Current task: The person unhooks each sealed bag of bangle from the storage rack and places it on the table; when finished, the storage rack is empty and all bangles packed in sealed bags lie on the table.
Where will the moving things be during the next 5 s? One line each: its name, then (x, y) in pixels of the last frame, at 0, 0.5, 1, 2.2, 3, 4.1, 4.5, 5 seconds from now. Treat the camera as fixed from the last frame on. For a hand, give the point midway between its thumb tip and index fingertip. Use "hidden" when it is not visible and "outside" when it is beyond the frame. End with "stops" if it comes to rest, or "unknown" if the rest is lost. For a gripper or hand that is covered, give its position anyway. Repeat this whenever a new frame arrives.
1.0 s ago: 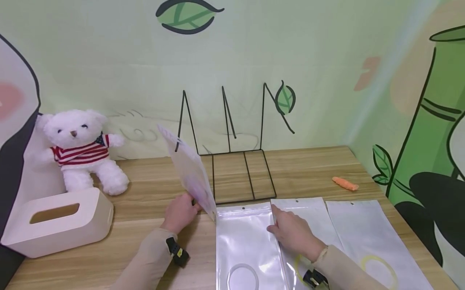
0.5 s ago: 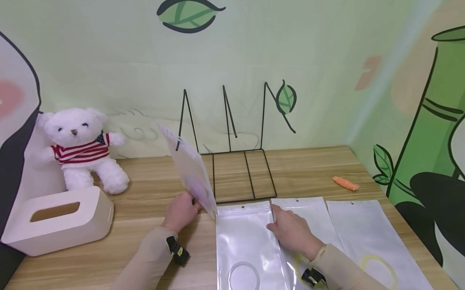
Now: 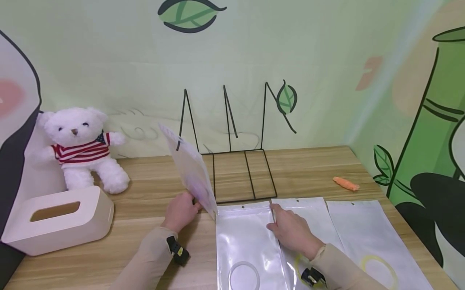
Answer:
left hand: (201, 198) (201, 198) (201, 199) (200, 199) (200, 200) (146, 158) (147, 153) (149, 152)
right hand: (264, 209) (269, 193) (267, 184) stops

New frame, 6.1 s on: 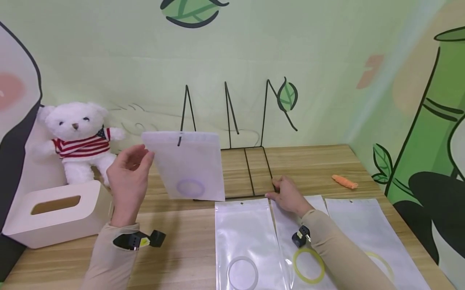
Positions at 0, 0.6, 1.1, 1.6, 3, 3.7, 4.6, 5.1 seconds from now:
sealed bag with purple bangle: (187, 166) (187, 166) (187, 165) (188, 166) (180, 175) (177, 182) (167, 218) (168, 213)
left hand: (153, 148) (154, 149) (153, 153) (156, 153) (152, 157) (142, 165) (133, 187) (136, 186)

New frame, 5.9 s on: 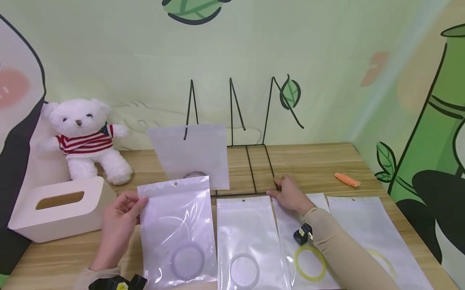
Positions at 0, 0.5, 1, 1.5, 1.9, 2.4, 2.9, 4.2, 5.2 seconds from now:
sealed bag with purple bangle: (178, 232) (181, 243) (183, 248) stops
left hand: (151, 195) (158, 202) (162, 207) (163, 206) (163, 205) (162, 205) (145, 160) (162, 139) (161, 142)

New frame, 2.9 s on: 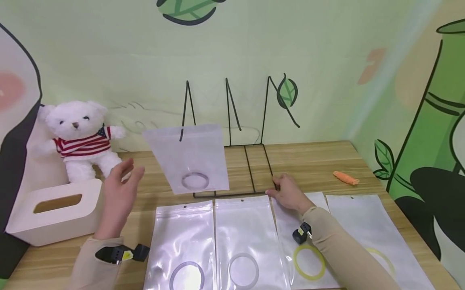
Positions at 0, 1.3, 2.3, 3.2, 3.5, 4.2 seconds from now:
sealed bag with dark gray bangle: (190, 159) (191, 158) (187, 163) (185, 170) (174, 179) (114, 212)
left hand: (142, 161) (159, 141) (157, 143) (151, 149) (138, 152) (76, 182)

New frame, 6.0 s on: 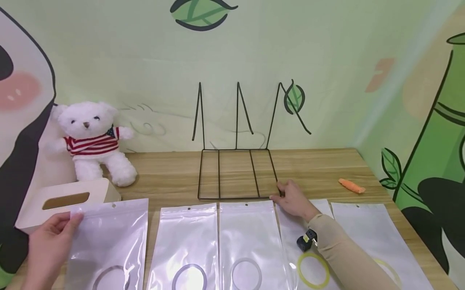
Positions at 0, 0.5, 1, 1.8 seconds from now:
sealed bag with dark gray bangle: (108, 251) (113, 257) (115, 259) (118, 260)
left hand: (90, 209) (94, 214) (98, 215) (102, 223)

